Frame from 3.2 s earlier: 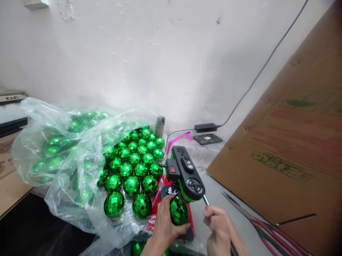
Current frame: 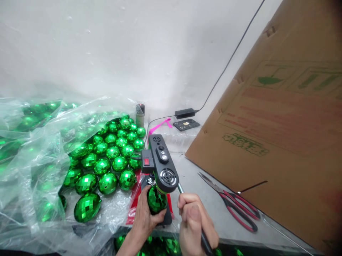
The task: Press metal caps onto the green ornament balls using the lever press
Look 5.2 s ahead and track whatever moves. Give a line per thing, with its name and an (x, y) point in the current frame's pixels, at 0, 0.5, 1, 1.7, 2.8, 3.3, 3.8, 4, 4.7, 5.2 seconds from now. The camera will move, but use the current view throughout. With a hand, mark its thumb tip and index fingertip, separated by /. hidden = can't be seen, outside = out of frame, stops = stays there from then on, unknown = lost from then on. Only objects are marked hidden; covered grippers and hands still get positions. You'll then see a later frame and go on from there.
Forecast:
press lever with black grip: (197, 225) (196, 224) (196, 226) (193, 222) (195, 224) (195, 222) (203, 217) (202, 218) (200, 221) (197, 225)
green faceted ornament ball: (127, 180) (127, 180) (127, 180) (127, 180) (125, 181) (133, 180) (145, 192) (151, 198) (157, 199) (158, 199)
left hand: (160, 208)/(149, 187) (160, 210)/(149, 187) (160, 209)/(149, 186) (160, 206)/(150, 184) (132, 185)/(125, 174) (137, 180)/(130, 168) unknown
right hand: (191, 201)/(180, 221) (190, 205)/(178, 221) (189, 204)/(179, 221) (188, 206)/(177, 221) (190, 199)/(180, 220) (188, 202)/(179, 221) (192, 187)/(184, 212) (190, 189)/(182, 212) (191, 195)/(181, 215) (191, 203)/(179, 221)

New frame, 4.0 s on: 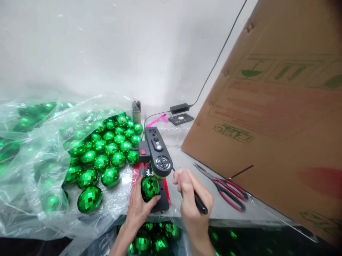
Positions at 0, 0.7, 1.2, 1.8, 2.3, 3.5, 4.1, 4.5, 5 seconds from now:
press lever with black grip: (192, 194) (191, 198) (189, 203) (190, 204) (186, 203) (187, 196) (189, 200) (191, 197) (194, 194)
green faceted ornament ball: (150, 188) (156, 189) (157, 190) (158, 189) (158, 189) hidden hidden hidden hidden
green faceted ornament ball: (110, 177) (110, 177) (110, 177) (110, 177) (110, 177) (110, 177) (126, 177) (130, 182) (146, 185)
left hand: (154, 193)/(142, 175) (160, 197)/(150, 177) (159, 196)/(150, 178) (160, 196)/(151, 178) (162, 196)/(152, 178) (137, 213)/(135, 199) (130, 180)/(129, 170) (131, 176)/(127, 173) (147, 186)/(138, 176)
right hand: (182, 172)/(176, 192) (183, 178)/(175, 195) (184, 185)/(174, 202) (184, 185)/(176, 203) (183, 185)/(175, 203) (181, 179)/(175, 196) (181, 182)/(176, 203) (183, 176)/(176, 198) (183, 172)/(177, 192)

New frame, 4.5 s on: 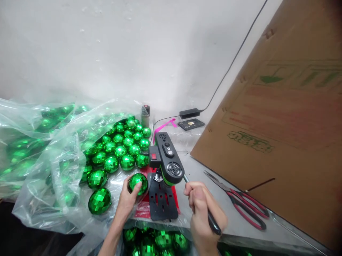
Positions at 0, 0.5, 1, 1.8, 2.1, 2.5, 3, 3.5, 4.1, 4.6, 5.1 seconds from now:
press lever with black grip: (205, 208) (208, 204) (208, 207) (208, 204) (208, 205) (203, 215) (201, 216) (201, 216) (196, 216) (205, 210) (200, 208)
green faceted ornament ball: (138, 186) (154, 191) (164, 195) (162, 194) (164, 195) (165, 195) (164, 196) (164, 195) (164, 195) (165, 195) hidden
left hand: (140, 180)/(135, 176) (155, 191)/(146, 180) (168, 203)/(155, 183) (167, 204)/(156, 183) (169, 205)/(157, 183) (168, 205)/(158, 183) (168, 205)/(157, 184) (168, 205)/(157, 184) (168, 205)/(157, 183) (168, 205)/(158, 182) (148, 237)/(148, 223)
right hand: (196, 185)/(189, 207) (197, 180)/(190, 201) (198, 182)/(189, 200) (199, 178)/(190, 200) (199, 177)/(191, 201) (197, 194)/(188, 214) (195, 196)/(186, 213) (195, 198)/(186, 213) (194, 202)/(183, 215) (197, 189)/(188, 209) (192, 188)/(190, 211)

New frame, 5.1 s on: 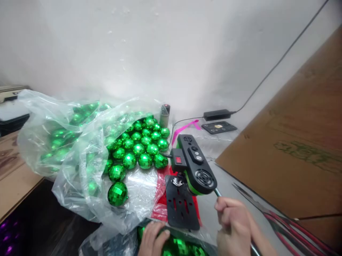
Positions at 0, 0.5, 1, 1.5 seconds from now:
press lever with black grip: (238, 229) (240, 235) (256, 231) (255, 232)
green faceted ornament ball: (118, 193) (130, 191) (162, 189) (177, 198)
left hand: (164, 241)/(165, 227) (134, 190)/(123, 180) (154, 181)/(154, 178) (180, 205)/(167, 185)
right hand: (228, 204)/(223, 229) (228, 206)/(222, 230) (240, 192)/(229, 223) (240, 196)/(224, 218)

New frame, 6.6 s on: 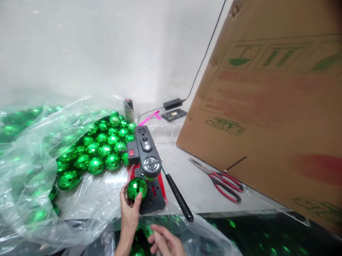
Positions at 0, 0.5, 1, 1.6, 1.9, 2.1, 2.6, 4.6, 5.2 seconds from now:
green faceted ornament ball: (137, 189) (146, 189) (151, 190) (154, 191) (155, 191) (155, 191) (155, 190) hidden hidden
left hand: (137, 189)/(128, 184) (151, 192)/(137, 179) (156, 195)/(144, 179) (158, 197)/(147, 180) stops

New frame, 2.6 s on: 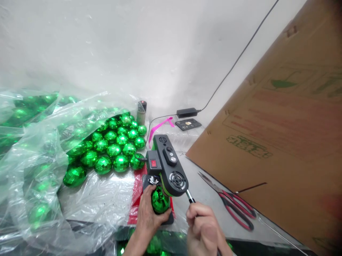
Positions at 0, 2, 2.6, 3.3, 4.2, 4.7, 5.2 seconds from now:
press lever with black grip: (205, 228) (204, 219) (208, 226) (218, 227) (214, 231) (207, 230) (204, 230)
green faceted ornament ball: (121, 164) (121, 164) (123, 165) (149, 195) (158, 199) stops
right hand: (204, 218)/(191, 236) (201, 209)/(197, 232) (201, 211)/(195, 232) (209, 202)/(202, 229) (206, 210)/(197, 232) (205, 217)/(193, 237) (203, 218)/(190, 236)

